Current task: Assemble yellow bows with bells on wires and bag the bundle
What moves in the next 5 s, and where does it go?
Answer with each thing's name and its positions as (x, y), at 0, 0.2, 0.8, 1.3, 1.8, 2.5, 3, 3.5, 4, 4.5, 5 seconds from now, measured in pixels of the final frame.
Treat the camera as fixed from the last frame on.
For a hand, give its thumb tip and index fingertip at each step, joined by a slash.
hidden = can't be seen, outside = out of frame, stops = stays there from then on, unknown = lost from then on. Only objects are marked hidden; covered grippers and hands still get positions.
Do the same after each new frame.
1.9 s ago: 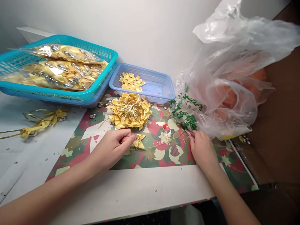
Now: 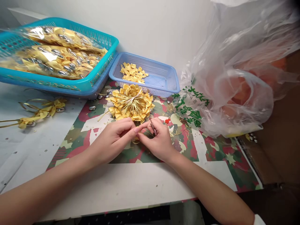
red-handled thread snips: (153, 129) (152, 129) (155, 129) (154, 126) (147, 131) (147, 134) (142, 133) (141, 133) (161, 131) (149, 131) (168, 120)
single yellow bow with bell: (138, 133) (138, 134) (139, 133) (136, 132) (135, 133) (135, 133) (135, 133) (135, 133) (136, 136) (135, 136) (117, 128)
left hand: (139, 128)/(127, 142) (138, 128)/(126, 141) (133, 125)/(123, 137) (134, 124)/(122, 136) (133, 124)/(121, 135) (133, 124)/(121, 135) (134, 125)/(121, 137) (134, 125)/(121, 137) (135, 127)/(137, 136) (129, 141)/(119, 142) (118, 113)/(109, 118)
right hand: (138, 133)/(154, 136) (139, 132)/(154, 136) (143, 132)/(157, 136) (148, 132)/(160, 135) (143, 133)/(155, 135) (143, 136)/(153, 136) (140, 136)/(149, 136) (141, 135)/(151, 137) (145, 134)/(159, 139) (149, 134)/(157, 136) (160, 124)/(162, 125)

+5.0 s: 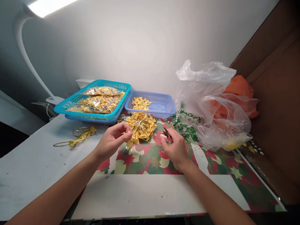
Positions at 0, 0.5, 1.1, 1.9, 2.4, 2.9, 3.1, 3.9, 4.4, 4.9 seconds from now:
red-handled thread snips: (167, 135) (169, 132) (166, 143) (163, 154) (171, 140) (170, 141) (172, 142) (153, 147) (162, 136) (157, 146)
single yellow bow with bell: (132, 141) (126, 137) (148, 153) (148, 149) (150, 148) (151, 148) (151, 149) (148, 145) stops
left hand: (133, 131)/(127, 135) (129, 125)/(123, 130) (141, 148)/(144, 159) (149, 150)/(147, 158) (150, 149)/(144, 159) (153, 149)/(149, 158) (152, 151)/(147, 161) (147, 148)/(145, 157) (148, 146)/(142, 157) (149, 145)/(143, 156)
right hand: (162, 139)/(163, 139) (163, 136)/(170, 140) (152, 147)/(165, 150) (152, 151)/(160, 157) (155, 145)/(166, 148) (154, 147)/(168, 150) (155, 146)/(168, 150) (155, 149)/(163, 157) (162, 139)/(167, 148) (157, 149)/(162, 149)

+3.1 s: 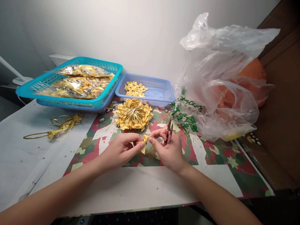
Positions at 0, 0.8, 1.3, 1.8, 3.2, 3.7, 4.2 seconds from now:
red-handled thread snips: (169, 133) (147, 139) (158, 126) (153, 138) (149, 140) (160, 129) (158, 128)
left hand: (146, 143)/(141, 154) (139, 141)/(137, 150) (141, 138)/(134, 150) (142, 137)/(136, 149) (143, 146)/(135, 152) (144, 144)/(134, 152) (144, 140)/(134, 151)
right hand: (150, 139)/(164, 143) (149, 141)/(158, 150) (157, 131)/(163, 139) (151, 141)/(158, 141) (148, 145)/(158, 145) (156, 133)/(162, 132) (157, 128)/(160, 129)

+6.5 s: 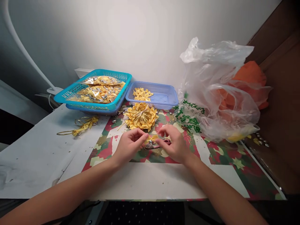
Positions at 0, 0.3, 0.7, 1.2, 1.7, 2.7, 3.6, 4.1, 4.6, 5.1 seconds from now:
single yellow bow with bell: (152, 139) (152, 143) (153, 145) (152, 143) (150, 145) (151, 151) (150, 143) (149, 144) (150, 140) (137, 131)
left hand: (149, 135)/(146, 140) (149, 137)/(149, 137) (148, 142)/(148, 144) (149, 142)/(145, 146) (148, 142)/(145, 146) (151, 148)/(145, 155) (151, 139)/(147, 143) (151, 138)/(149, 142) (140, 127)/(137, 135) (135, 134)/(139, 133)
right hand: (156, 137)/(160, 138) (155, 140)/(163, 149) (154, 141)/(162, 151) (156, 140)/(153, 143) (155, 139)/(155, 143) (153, 150)/(154, 153) (155, 144)/(156, 145) (156, 143)/(155, 145) (160, 141)/(160, 149) (161, 141)/(159, 145)

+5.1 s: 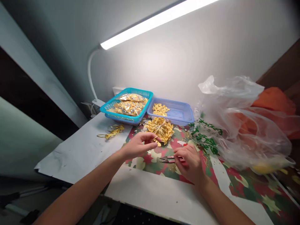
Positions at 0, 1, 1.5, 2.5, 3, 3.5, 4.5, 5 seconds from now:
single yellow bow with bell: (158, 142) (106, 132) hidden hidden hidden hidden hidden hidden
small bunch of yellow bows with bells: (115, 132) (115, 132) (114, 130) (124, 153) (138, 151) (139, 143) (139, 123) (138, 123)
left hand: (157, 145)/(159, 145) (109, 129)/(107, 130) (113, 124)/(109, 124) (133, 147)/(133, 144) (140, 149)/(141, 144) (142, 134)/(142, 136) (155, 127)/(155, 126) (155, 128)/(154, 129)
right hand: (177, 155)/(176, 158) (181, 151)/(178, 155) (181, 151)/(178, 154) (164, 126)/(160, 125) (167, 122)/(164, 122) (163, 122)/(162, 124) stops

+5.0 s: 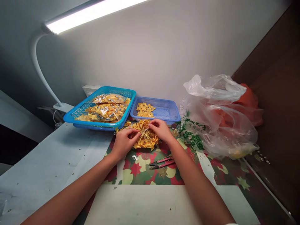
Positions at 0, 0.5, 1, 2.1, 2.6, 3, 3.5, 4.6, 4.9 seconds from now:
left hand: (140, 133)/(140, 134) (140, 134)/(141, 133) (138, 131)/(137, 133) (135, 131)/(133, 133) (133, 131)/(133, 132) (137, 132)/(136, 131) (138, 132)/(135, 128) (141, 121)/(140, 125) (142, 125)/(140, 128)
right hand: (148, 125)/(149, 126) (147, 125)/(149, 126) (153, 119)/(155, 120) (151, 122)/(151, 123) (150, 119)/(152, 120) (151, 120)/(153, 121) (163, 123)/(162, 123) (171, 137)/(169, 135) (163, 128)/(161, 127)

